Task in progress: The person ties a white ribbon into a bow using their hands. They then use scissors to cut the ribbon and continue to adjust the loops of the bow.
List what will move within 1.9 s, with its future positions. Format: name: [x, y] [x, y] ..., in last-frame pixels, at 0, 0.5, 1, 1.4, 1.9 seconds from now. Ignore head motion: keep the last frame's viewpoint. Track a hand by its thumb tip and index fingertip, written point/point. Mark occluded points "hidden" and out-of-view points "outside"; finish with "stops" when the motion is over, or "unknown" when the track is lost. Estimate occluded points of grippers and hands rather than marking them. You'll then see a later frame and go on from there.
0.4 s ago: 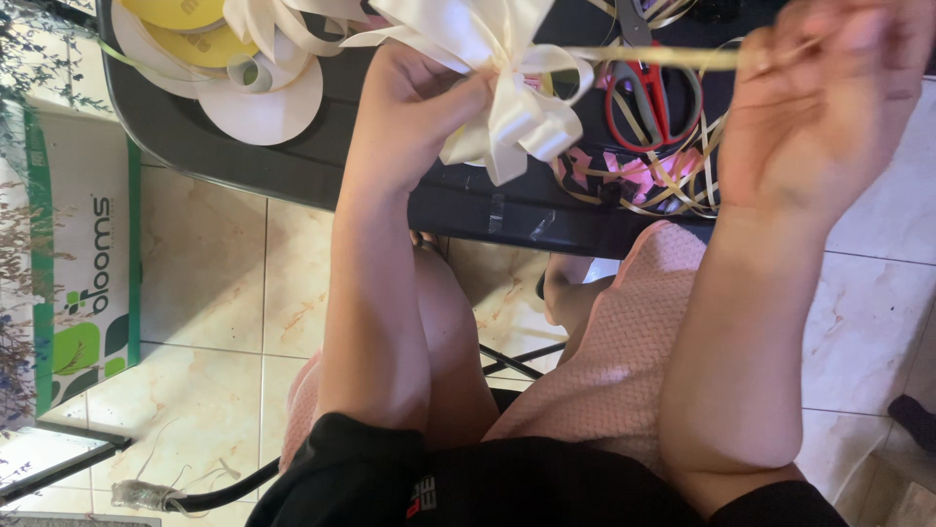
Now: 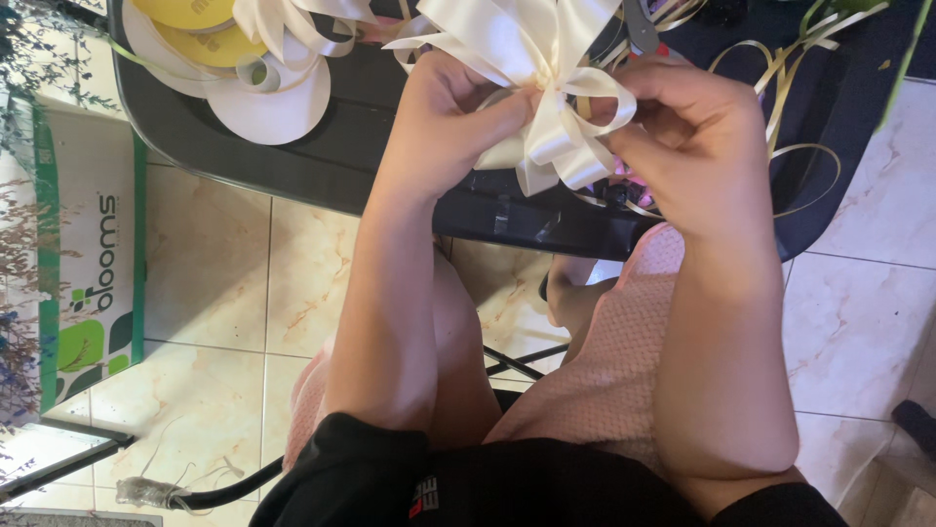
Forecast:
left hand: [545, 93]/[561, 80] [548, 95]/[541, 118] [551, 97]/[539, 123] [551, 96]/[533, 125] [546, 89]/[523, 124]
right hand: [599, 122]/[595, 103] [612, 117]/[607, 100] [621, 96]/[619, 90] [597, 96]/[648, 48] [624, 74]/[616, 78]

